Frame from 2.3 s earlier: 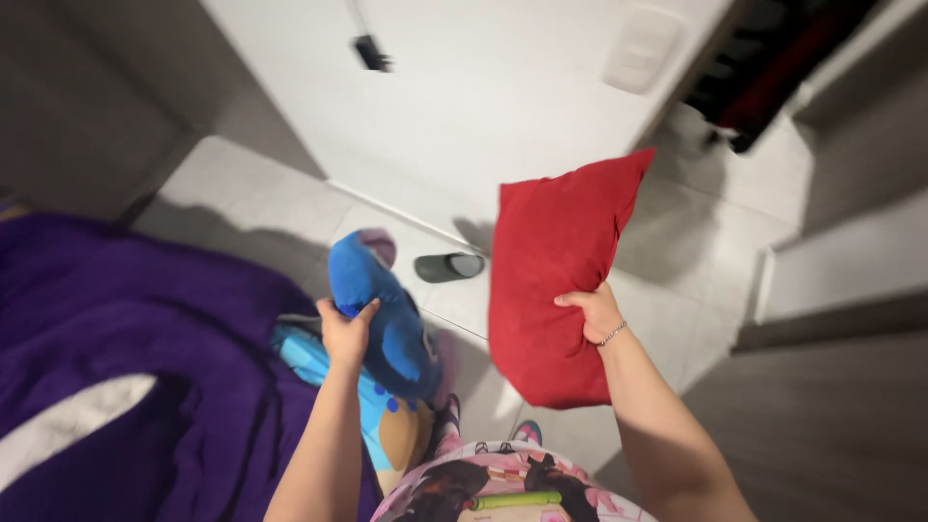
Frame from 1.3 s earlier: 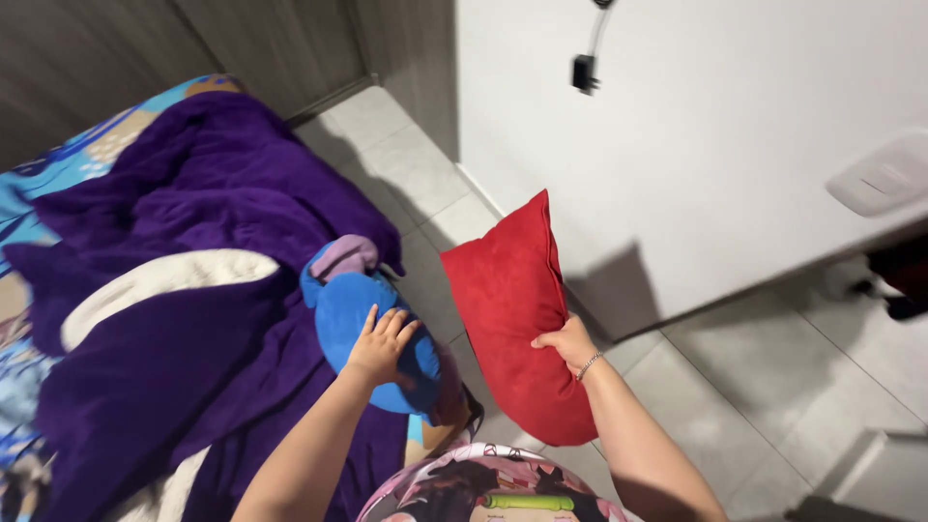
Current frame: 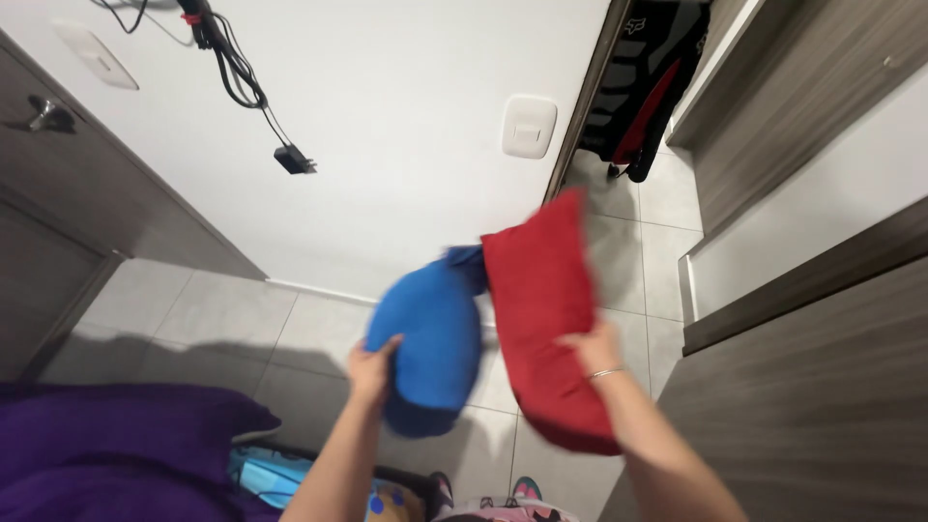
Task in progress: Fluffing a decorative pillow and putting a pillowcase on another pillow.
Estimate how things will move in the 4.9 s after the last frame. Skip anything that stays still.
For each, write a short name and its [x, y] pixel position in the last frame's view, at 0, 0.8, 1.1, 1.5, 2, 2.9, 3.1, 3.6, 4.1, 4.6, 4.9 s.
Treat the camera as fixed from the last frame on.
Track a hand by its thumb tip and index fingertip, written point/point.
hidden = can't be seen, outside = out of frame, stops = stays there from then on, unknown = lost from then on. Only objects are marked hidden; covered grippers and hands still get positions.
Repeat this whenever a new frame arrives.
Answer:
red square pillow: [548, 322] [530, 344] [658, 326] [510, 370] [520, 355] outside outside outside outside outside outside
blue Stitch plush pillow: [426, 345] [420, 358] [275, 373] [438, 378] [383, 406] outside outside stops
left hand: [400, 337]/[392, 334] [396, 338]/[395, 337] [291, 364]/[280, 380] [447, 365]/[442, 350] [336, 412]/[342, 404] outside outside outside outside outside outside
right hand: [555, 344]/[559, 324] [539, 344]/[532, 334] [650, 335]/[662, 327] [524, 380]/[509, 349] [533, 362]/[520, 334] [295, 460]/[271, 462] [299, 477]/[312, 439] outside/[268, 507] [260, 515]/[262, 509] outside [210, 464]/[231, 438]

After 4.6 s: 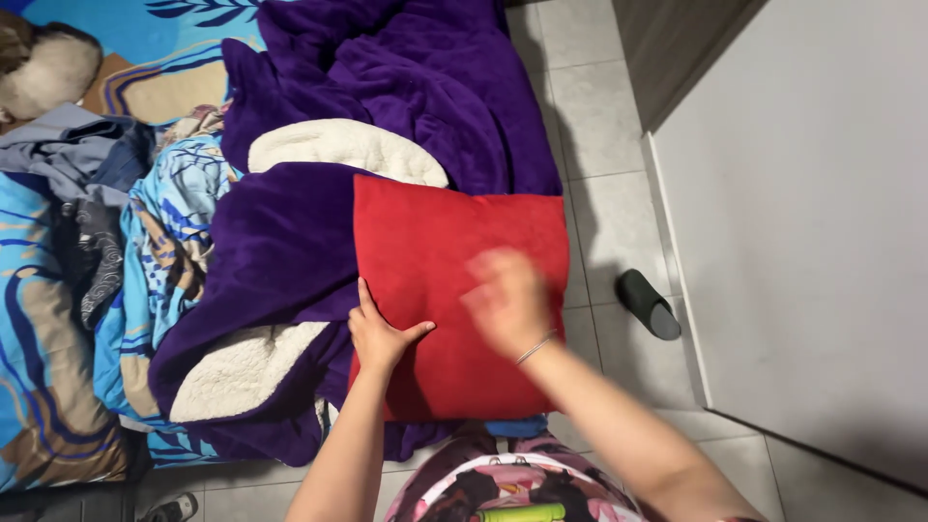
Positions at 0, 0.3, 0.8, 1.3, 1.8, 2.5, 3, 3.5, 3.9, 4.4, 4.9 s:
red square pillow: [461, 297] [455, 299] [456, 309] [455, 307] [464, 310] [521, 309] [548, 178] [486, 280] [482, 281] [489, 272] [481, 274]
left hand: [430, 324]/[355, 278] [404, 324]/[349, 300] [400, 321]/[347, 298] [402, 322]/[349, 296] [403, 319]/[375, 299] [381, 253]/[384, 265] [357, 209]/[325, 159] [386, 284]/[384, 279] [391, 301]/[399, 297] [412, 320]/[398, 296] [411, 318]/[392, 293]
right hand: [472, 294]/[479, 265] [560, 240]/[581, 241] [468, 228]/[469, 225] [492, 200]/[496, 201] [573, 249]/[547, 263] [661, 281]/[658, 247] [697, 275]/[735, 218] [628, 285]/[611, 277] [542, 303]/[552, 282] [444, 380]/[449, 359] [479, 344]/[486, 345]

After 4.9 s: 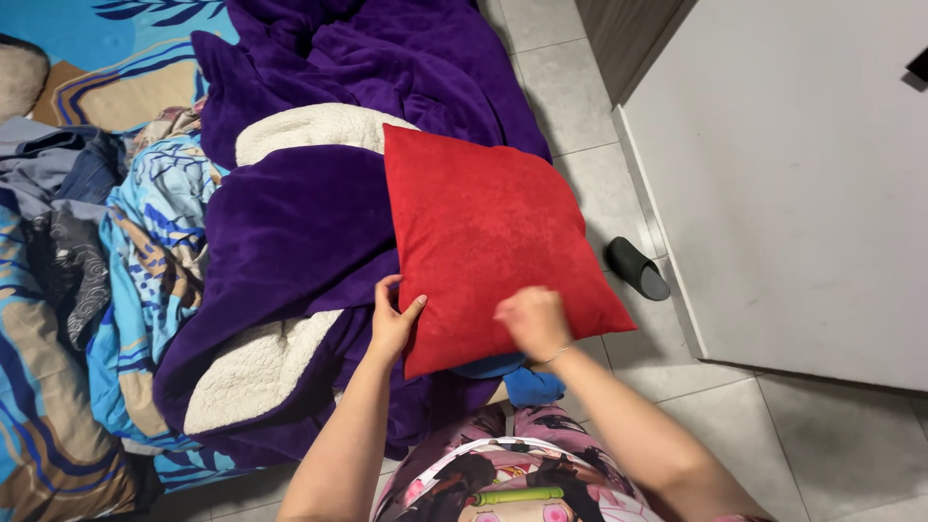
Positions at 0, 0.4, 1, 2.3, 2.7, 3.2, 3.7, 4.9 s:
red square pillow: [490, 246] [490, 240] [489, 245] [500, 289] [481, 292] [475, 304] [465, 310] [465, 304]
left hand: [425, 297]/[402, 276] [444, 298]/[427, 276] [434, 291]/[422, 271] [440, 306]/[441, 272] [428, 326]/[427, 310] [423, 337]/[424, 325] [410, 347]/[414, 338] [413, 350]/[416, 341]
right hand: [497, 315]/[503, 314] [488, 323]/[488, 294] [488, 336]/[477, 298] [595, 351]/[579, 332] [570, 281]/[554, 281] [588, 267]/[616, 243] [571, 234]/[565, 236] [568, 334]/[571, 325]

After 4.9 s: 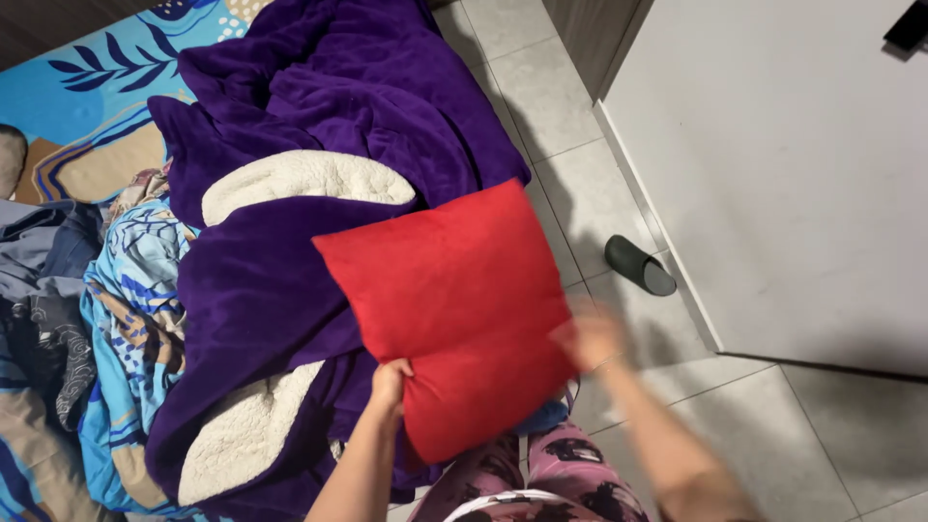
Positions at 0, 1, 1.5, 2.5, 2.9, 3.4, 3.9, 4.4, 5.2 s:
red square pillow: [457, 316] [468, 332] [466, 301] [473, 316] [482, 317] [464, 326] stops
left hand: [409, 370]/[411, 360] [417, 377]/[434, 359] [412, 379]/[413, 353] [404, 379]/[406, 362] [409, 378]/[410, 362] [408, 386]/[401, 355] [409, 389]/[394, 354] stops
right hand: [562, 336]/[564, 326] [662, 339]/[684, 338] [388, 443]/[371, 420] [401, 221]/[413, 205] [376, 310]/[362, 291] [389, 276]/[383, 256] [391, 251]/[393, 249] [375, 369]/[373, 352] [381, 271]/[380, 267]

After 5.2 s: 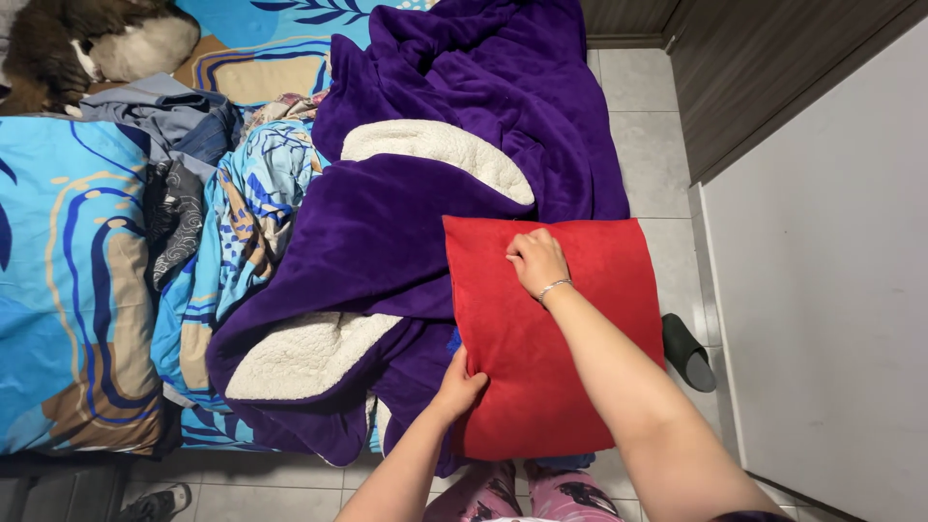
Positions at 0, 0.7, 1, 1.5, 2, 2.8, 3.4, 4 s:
red square pillow: [555, 338] [555, 337] [553, 342] [561, 340] [563, 344] [568, 350] [706, 430] outside
blue Stitch plush pillow: [560, 463] [560, 463] [560, 463] [560, 463] [560, 463] [580, 467] [568, 492] hidden
left hand: [485, 377]/[476, 333] [487, 373]/[481, 333] [487, 373]/[481, 330] [489, 373]/[483, 330] [503, 322]/[484, 298] [524, 324]/[499, 305] [669, 383]/[670, 360] outside
right hand: [510, 256]/[512, 252] [582, 251]/[588, 253] [536, 256]/[540, 241] [539, 243]/[540, 241] [530, 261]/[535, 243] [637, 272]/[637, 272] [792, 391]/[821, 378] outside

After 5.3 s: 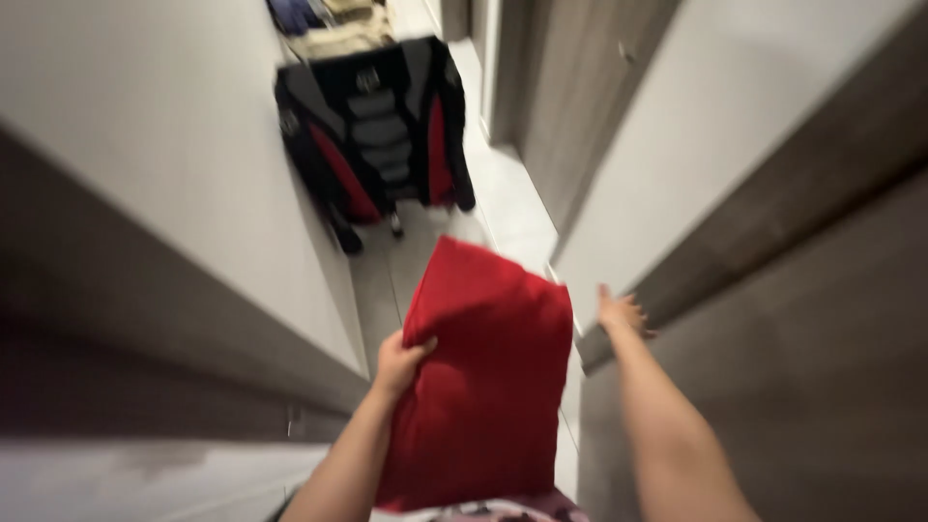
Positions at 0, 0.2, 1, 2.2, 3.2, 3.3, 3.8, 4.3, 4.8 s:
red square pillow: [478, 380] [480, 305] [433, 115] outside [391, 23] [395, 40] [382, 28] stops
blue Stitch plush pillow: hidden hidden hidden [383, 24] [324, 45] [325, 57] [322, 67] stops
left hand: [435, 333]/[433, 320] [435, 276]/[434, 270] [368, 97]/[372, 98] outside [365, 43]/[349, 43] [367, 64]/[350, 66] [356, 52]/[349, 60] [278, 23]/[272, 26] [300, 148]/[291, 156]
right hand: [578, 279]/[598, 281] [534, 240]/[554, 210] [520, 64]/[537, 69] outside [435, 31]/[446, 23] [438, 44]/[451, 39] [432, 15]/[439, 4] outside [309, 56]/[300, 56]

